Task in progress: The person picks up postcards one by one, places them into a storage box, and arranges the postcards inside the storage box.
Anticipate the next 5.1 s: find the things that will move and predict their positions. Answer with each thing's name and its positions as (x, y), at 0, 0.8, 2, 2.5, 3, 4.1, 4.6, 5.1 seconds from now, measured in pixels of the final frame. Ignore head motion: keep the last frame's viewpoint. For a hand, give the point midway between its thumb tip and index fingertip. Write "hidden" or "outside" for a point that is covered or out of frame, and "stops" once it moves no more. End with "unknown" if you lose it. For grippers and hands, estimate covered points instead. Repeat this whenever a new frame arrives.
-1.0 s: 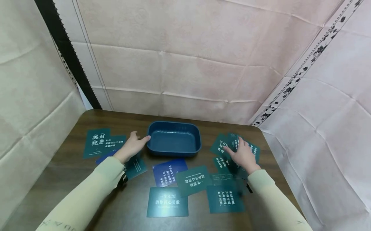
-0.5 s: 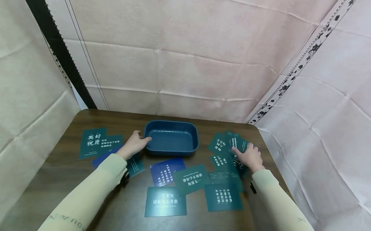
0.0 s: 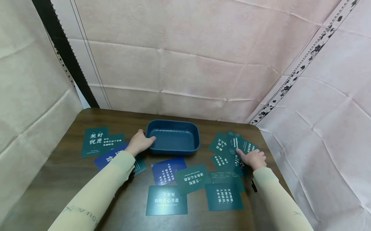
green postcard with two lines of small text: (249, 151) (249, 150) (250, 151) (251, 149) (250, 143) (204, 119) (183, 131) (178, 137)
right hand: (247, 152) (250, 155) (251, 155) (255, 151) (256, 144) (212, 118) (189, 127) (183, 133)

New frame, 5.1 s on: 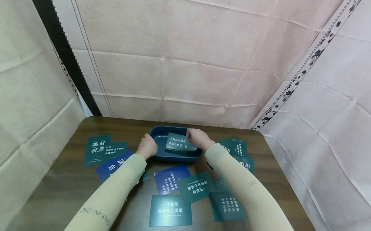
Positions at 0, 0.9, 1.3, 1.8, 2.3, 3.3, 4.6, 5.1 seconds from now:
green postcard with two lines of small text: (181, 143) (175, 148) stops
right hand: (186, 140) (182, 144) (182, 144) (188, 133) (220, 127) (238, 149) stops

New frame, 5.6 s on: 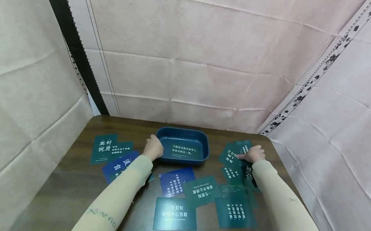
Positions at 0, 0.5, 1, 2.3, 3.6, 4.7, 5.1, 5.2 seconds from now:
green postcard with fine white lettering: (245, 150) (245, 150) (248, 153) (221, 130) (188, 144) (184, 148) stops
right hand: (246, 153) (250, 152) (252, 154) (227, 128) (190, 140) (186, 144) stops

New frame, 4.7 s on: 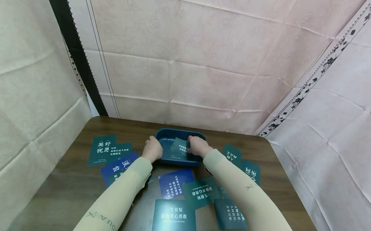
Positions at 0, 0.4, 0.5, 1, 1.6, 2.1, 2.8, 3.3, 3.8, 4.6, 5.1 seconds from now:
right hand: (186, 146) (185, 146) (186, 146) (186, 144) (205, 133) (223, 144) (229, 152) stops

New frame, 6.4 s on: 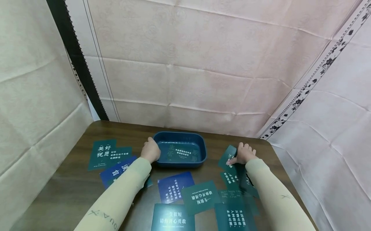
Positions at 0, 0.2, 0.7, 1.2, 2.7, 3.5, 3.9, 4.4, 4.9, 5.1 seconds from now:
green postcard with three short lines of text: (230, 158) (231, 158) (235, 159) (234, 146) (181, 149) (178, 153) stops
right hand: (233, 154) (234, 154) (242, 148) (245, 140) (191, 143) (187, 150) (187, 151) (188, 147) (216, 143) (225, 147)

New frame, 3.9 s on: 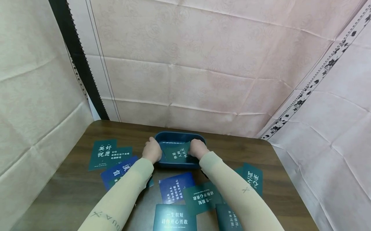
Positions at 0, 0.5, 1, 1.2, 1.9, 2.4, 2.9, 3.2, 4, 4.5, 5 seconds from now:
right hand: (188, 151) (189, 147) (218, 143) (226, 148) (244, 161) (247, 166) (247, 170) stops

